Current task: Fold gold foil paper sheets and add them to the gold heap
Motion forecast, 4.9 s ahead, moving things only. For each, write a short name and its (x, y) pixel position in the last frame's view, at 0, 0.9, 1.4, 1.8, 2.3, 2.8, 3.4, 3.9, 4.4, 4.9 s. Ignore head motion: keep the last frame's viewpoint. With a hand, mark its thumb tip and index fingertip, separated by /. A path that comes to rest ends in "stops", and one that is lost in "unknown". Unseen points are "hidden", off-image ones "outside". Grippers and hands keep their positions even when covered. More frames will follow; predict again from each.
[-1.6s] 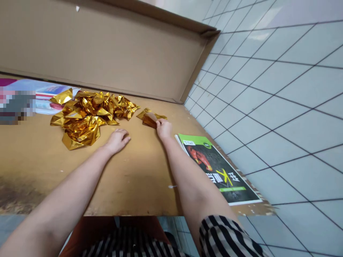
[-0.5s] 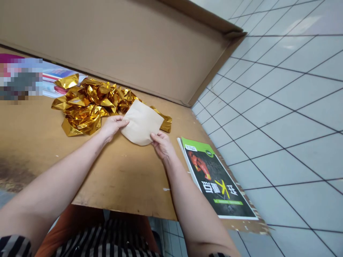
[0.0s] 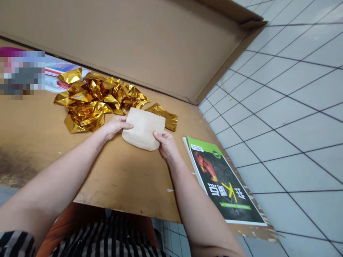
gold foil sheet with pale backing: (143, 129) (143, 136) (143, 129) (141, 135) (141, 134) (140, 132) (139, 135) (136, 132) stops
left hand: (136, 128)/(133, 123) (132, 131)/(131, 122) (131, 124)/(132, 121) (127, 138)/(128, 138) (143, 149)/(142, 136) (143, 150)/(143, 133) unknown
right hand: (153, 133)/(152, 131) (154, 132)/(154, 129) (155, 133)/(154, 131) (156, 141)/(146, 139) (150, 137)/(143, 135) (131, 140)/(135, 129) (135, 137)/(140, 131) (131, 134)/(138, 128) stops

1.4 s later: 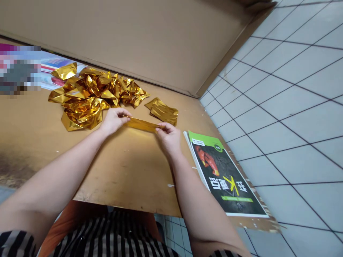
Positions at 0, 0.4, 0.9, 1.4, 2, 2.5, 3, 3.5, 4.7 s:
gold foil sheet with pale backing: (143, 125) (140, 131) (141, 130) (139, 128) (138, 131) (136, 128) stops
left hand: (130, 120)/(130, 117) (126, 135)/(127, 134) (143, 145)/(142, 131) (143, 146)/(143, 129) unknown
right hand: (155, 128)/(154, 126) (156, 137)/(146, 134) (150, 133)/(143, 131) (130, 137)/(135, 125) (134, 133)/(140, 126) (131, 130)/(138, 124) (130, 131)/(137, 124) (130, 129)/(137, 124) (137, 127)/(132, 120)

